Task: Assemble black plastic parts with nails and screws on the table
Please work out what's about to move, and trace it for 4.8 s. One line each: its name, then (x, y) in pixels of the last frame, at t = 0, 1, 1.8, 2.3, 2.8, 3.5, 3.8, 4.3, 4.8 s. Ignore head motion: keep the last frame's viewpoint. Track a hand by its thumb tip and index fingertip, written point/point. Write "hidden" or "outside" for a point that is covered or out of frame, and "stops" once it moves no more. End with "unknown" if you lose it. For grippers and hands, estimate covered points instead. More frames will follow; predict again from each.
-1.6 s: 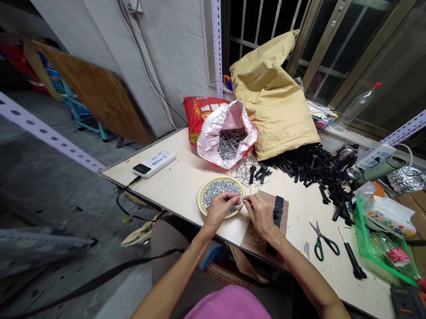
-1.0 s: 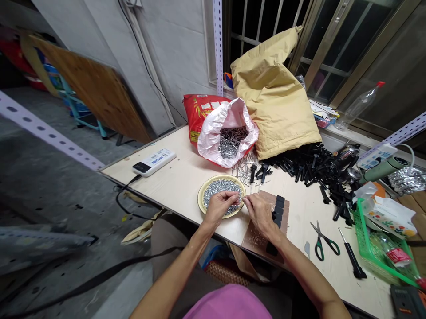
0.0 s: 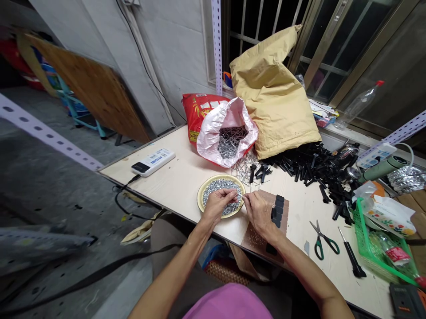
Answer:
black plastic part with nail: (248, 199) (249, 201) (270, 213) (277, 216) (276, 214) (279, 213) (276, 217) (276, 217) (279, 216)
left hand: (238, 192)/(237, 191) (238, 192)/(236, 191) (277, 213)/(277, 210) (284, 213)/(280, 211) (281, 214)/(279, 209) (286, 214)/(284, 211) (283, 219)/(286, 219) (283, 220)/(286, 219) (289, 217)/(286, 218)
right hand: (244, 197)/(241, 200) (242, 198)/(240, 198) (288, 212)/(283, 214) (288, 216)/(281, 217) (284, 212)/(280, 213) (287, 212)/(283, 208) (285, 215)/(282, 217) (284, 215)/(280, 217) (288, 215)/(279, 212)

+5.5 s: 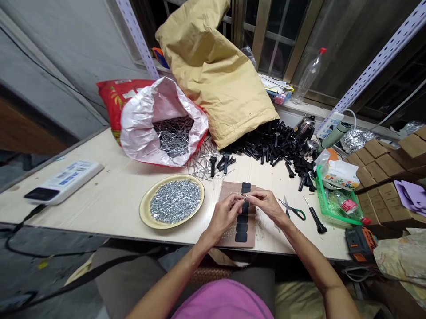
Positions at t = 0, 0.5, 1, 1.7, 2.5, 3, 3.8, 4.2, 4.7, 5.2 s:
black plastic part with nail: (238, 200) (237, 200) (236, 200) (236, 201) (220, 232) (217, 232) (237, 209) (239, 209) (241, 217) hidden
left hand: (246, 200)/(244, 200) (244, 200)/(241, 204) (243, 199)/(240, 202) (245, 199)/(242, 203) (246, 201)/(242, 205) (246, 200)/(243, 204) (249, 205)/(247, 210) (250, 207)/(247, 211) (249, 195)/(245, 196) (235, 208)/(234, 200)
right hand: (246, 196)/(241, 197) (245, 196)/(241, 197) (243, 195)/(240, 196) (245, 196)/(239, 198) (247, 198)/(239, 200) (246, 198)/(242, 199) (254, 201)/(251, 208) (249, 202)/(248, 206) (244, 202)/(239, 203) (262, 190)/(258, 192)

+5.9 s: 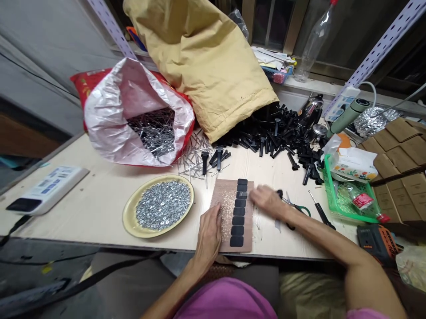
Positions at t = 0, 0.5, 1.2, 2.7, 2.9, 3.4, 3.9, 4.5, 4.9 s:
black plastic part with nail: hidden hidden (248, 274) (223, 159) stops
black plastic part with nail: (219, 159) (219, 159) (219, 159) (204, 182) (198, 192) (180, 196) (189, 196) (199, 196) (199, 198)
left hand: (218, 218)/(221, 203) (217, 218)/(221, 202) (215, 218)/(219, 202) (171, 193)/(179, 199) (167, 192)/(174, 193) (157, 194)/(161, 192) (161, 193)/(166, 193) (172, 196)/(178, 196) (173, 196)/(179, 197)
right hand: (251, 201)/(249, 207) (257, 185)/(256, 190) (236, 251)/(233, 263) (197, 183)/(187, 179) (191, 194)/(178, 190) (172, 199)/(157, 196) (179, 198)/(170, 197) (186, 197)/(190, 199) (187, 198)/(189, 203)

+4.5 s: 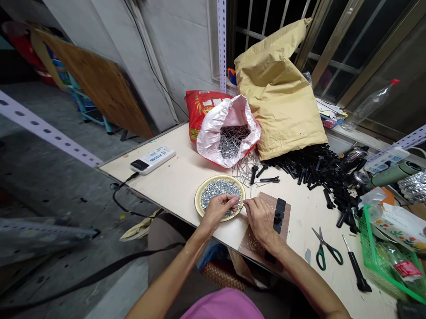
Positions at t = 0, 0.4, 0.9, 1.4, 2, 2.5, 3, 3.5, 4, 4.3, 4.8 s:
left hand: (241, 199)/(240, 200) (242, 199)/(241, 201) (246, 201)/(242, 207) (246, 202)/(242, 211) (244, 200)/(238, 211) (242, 199)/(238, 210) (243, 199)/(238, 210) (245, 199)/(238, 210) (244, 199)/(239, 210) (246, 200)/(239, 210) (248, 198)/(243, 210)
right hand: (245, 203)/(244, 205) (246, 204)/(244, 209) (250, 206)/(247, 209) (249, 206)/(248, 214) (249, 208)/(247, 211) (246, 207)/(248, 210) (247, 207)/(247, 209) (250, 207)/(248, 210) (247, 207)/(248, 212) (249, 207)/(248, 212) (250, 207)/(247, 209)

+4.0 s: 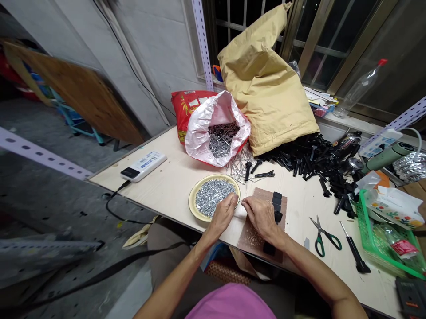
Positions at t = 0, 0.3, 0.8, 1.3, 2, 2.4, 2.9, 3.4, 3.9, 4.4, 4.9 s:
black plastic part with nail: (248, 206) (247, 206) (249, 204) (251, 203) (246, 205) (247, 208) (247, 213) (236, 229) (235, 238) (238, 240) (235, 237)
left hand: (237, 195)/(233, 206) (239, 196)/(233, 207) (239, 193)/(237, 206) (242, 196)/(243, 197) (250, 204)/(254, 202) (251, 207)/(257, 205) (253, 210)/(259, 209) (257, 211)/(260, 210) (258, 210)/(263, 203) (260, 210)/(265, 201) (262, 210)/(264, 201)
right hand: (241, 203)/(243, 207) (244, 203)/(243, 208) (244, 202)/(242, 204) (247, 201)/(244, 204) (260, 190)/(249, 191) (260, 199)/(255, 199) (260, 204)/(258, 205) (263, 199)/(254, 201) (266, 198)/(257, 200) (266, 197)/(257, 197) (267, 200)/(261, 201)

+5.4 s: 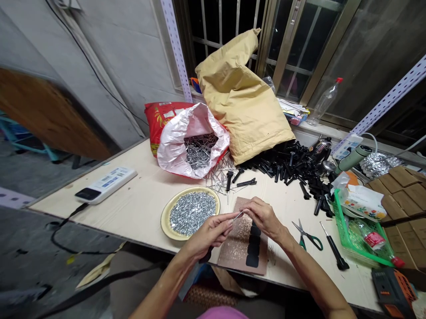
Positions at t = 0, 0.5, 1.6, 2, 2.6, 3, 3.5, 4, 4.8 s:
black plastic part with nail: (207, 253) (204, 253) (200, 253) (206, 254) (209, 251) (211, 255) (211, 252) (197, 261) (170, 251)
left hand: (236, 221)/(243, 213) (230, 219)/(237, 209) (230, 220)/(238, 213) (232, 221)/(241, 213) (236, 226)/(243, 218) (239, 227)/(246, 220) (239, 229)/(246, 223) (223, 219)/(226, 213) (184, 214)/(196, 202)
right hand: (243, 211)/(236, 214) (236, 203)/(234, 206) (236, 211)/(235, 211) (240, 211)/(237, 213) (245, 217)/(240, 218) (245, 220)/(243, 221) (248, 221)/(243, 222) (242, 211)/(241, 215) (203, 208)/(203, 215)

